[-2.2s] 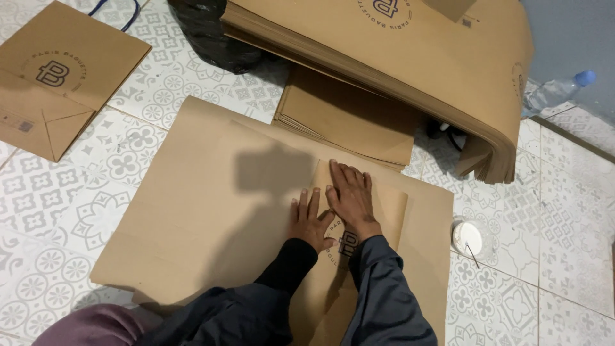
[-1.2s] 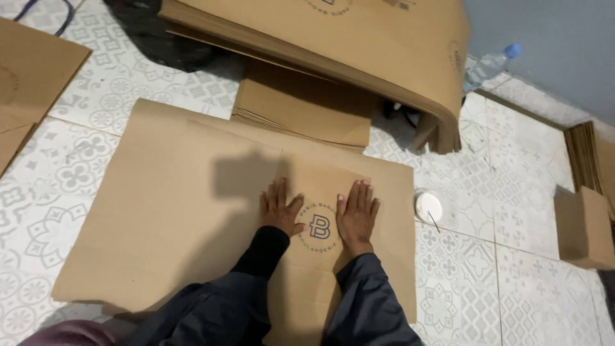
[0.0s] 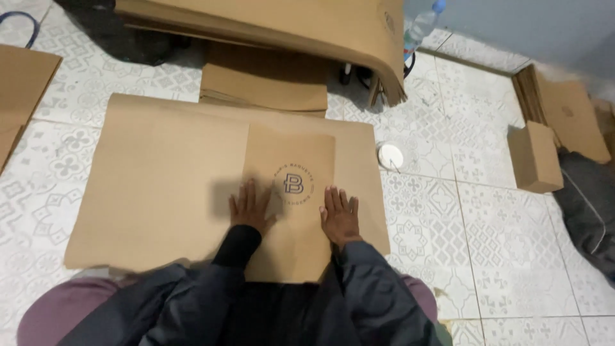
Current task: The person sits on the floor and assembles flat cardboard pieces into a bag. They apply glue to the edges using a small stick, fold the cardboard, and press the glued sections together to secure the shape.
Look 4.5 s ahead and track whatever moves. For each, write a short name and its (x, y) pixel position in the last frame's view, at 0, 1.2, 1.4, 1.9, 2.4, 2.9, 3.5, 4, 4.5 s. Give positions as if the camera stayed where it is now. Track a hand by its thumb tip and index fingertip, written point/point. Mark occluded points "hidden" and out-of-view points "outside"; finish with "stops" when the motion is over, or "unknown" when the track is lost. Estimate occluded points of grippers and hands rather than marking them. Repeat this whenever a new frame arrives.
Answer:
brown paper bag sheet with logo: (264, 197) (259, 206) (259, 205) (256, 202) (251, 204) (244, 199) (262, 187) (264, 195) (266, 196)
left hand: (277, 216)/(268, 188) (279, 243)/(266, 214) (278, 243)/(266, 213) (280, 242)/(265, 212) (227, 215)/(216, 194) (146, 204)/(132, 201) (162, 188)/(154, 187) (176, 194)/(183, 194) (180, 185)/(190, 187)
right hand: (321, 208)/(327, 189) (327, 256)/(329, 265) (325, 260)/(332, 270) (321, 271)/(326, 276) (321, 268)/(334, 254) (331, 259)/(336, 264) (290, 243)/(291, 223) (223, 247)/(225, 222) (225, 247)/(212, 223)

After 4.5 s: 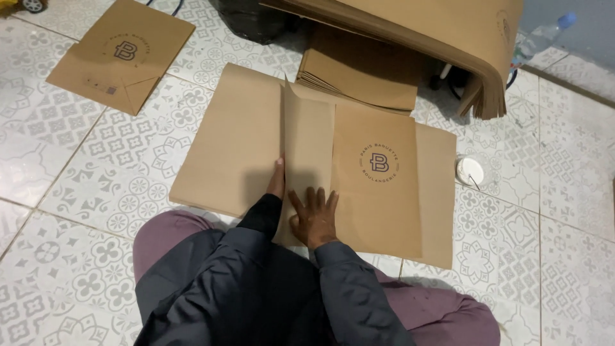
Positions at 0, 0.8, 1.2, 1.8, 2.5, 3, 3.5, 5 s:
left hand: (279, 149)/(279, 155) (281, 154)/(294, 146) (300, 160)/(301, 149) (321, 167)/(309, 143) (320, 126)/(308, 107) (321, 124)/(308, 107) (323, 125)/(314, 105) (314, 192)/(301, 167)
right hand: (297, 216)/(290, 192) (297, 213)/(296, 192) (303, 216)/(304, 194) (335, 182)/(340, 166) (331, 179)/(337, 165) (327, 191)/(337, 172) (321, 210)/(336, 189) (325, 222)/(343, 198)

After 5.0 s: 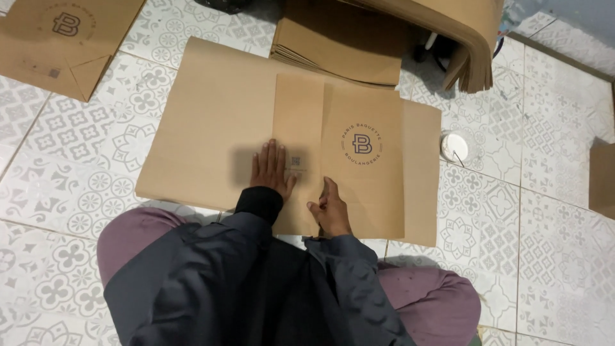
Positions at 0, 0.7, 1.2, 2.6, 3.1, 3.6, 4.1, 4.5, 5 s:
brown paper bag sheet with logo: (336, 160) (336, 158) (336, 159) (333, 153) (332, 157) (332, 148) (338, 151) (344, 158) (348, 163)
left hand: (297, 174)/(282, 148) (301, 176)/(282, 148) (297, 175)/(283, 148) (287, 190)/(285, 148) (286, 140)/(280, 119) (286, 90)/(275, 70) (313, 160)/(289, 126) (316, 163)/(305, 136) (314, 163)/(306, 141)
right hand: (309, 205)/(327, 178) (321, 206)/(327, 195) (290, 215)/(289, 196) (281, 232)/(269, 224) (275, 231)/(276, 212) (275, 234)/(271, 210) (291, 225)/(289, 226) (460, 166)/(468, 162) (464, 159)/(466, 158)

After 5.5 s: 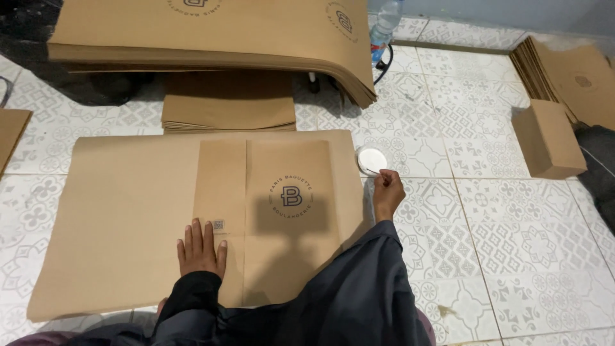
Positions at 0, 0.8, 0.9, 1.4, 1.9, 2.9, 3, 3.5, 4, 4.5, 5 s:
brown paper bag sheet with logo: (266, 219) (266, 219) (266, 219) (265, 216) (260, 216) (231, 223) (237, 222) (238, 222) (239, 222) (253, 222) (252, 220)
thin glue stick: (373, 172) (372, 173) (372, 173) (377, 169) (339, 154) (240, 152) (241, 153) (242, 153) (239, 165) (245, 149) (239, 154)
left hand: (224, 245)/(208, 223) (217, 242)/(209, 225) (218, 243)/(208, 225) (219, 240)/(203, 221) (247, 257)/(224, 219) (200, 271)/(203, 247) (201, 277)/(202, 248) (227, 288)/(227, 265) (232, 286)/(235, 262) (266, 303)/(264, 276) (262, 302)/(269, 278)
right hand: (381, 176)/(381, 172) (380, 176)/(380, 181) (379, 179)/(379, 181) (384, 178)/(386, 177) (346, 170)/(346, 167) (251, 153)/(248, 154) (254, 155)/(249, 154) (252, 153)/(246, 151) (249, 162)/(245, 161) (254, 148)/(251, 147) (251, 155)/(244, 152)

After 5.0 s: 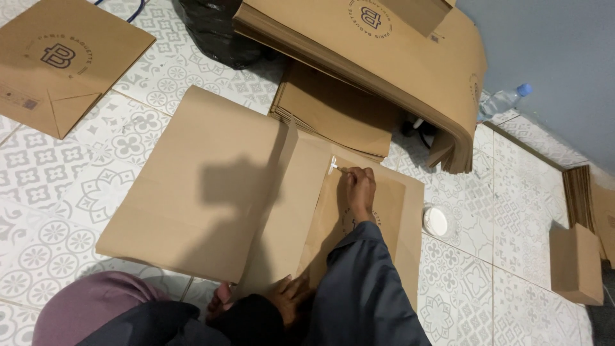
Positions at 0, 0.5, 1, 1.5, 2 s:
thin glue stick: (339, 168) (330, 189) (332, 190) (335, 175) (329, 195)
left hand: (303, 314)/(317, 293) (303, 312)/(309, 291) (299, 320)/(303, 308) (297, 318)/(303, 298) (299, 322)/(303, 307)
right hand: (353, 175)/(347, 169) (341, 190)/(348, 201) (346, 195)/(343, 195) (347, 181)/(342, 177) (341, 203)/(335, 200)

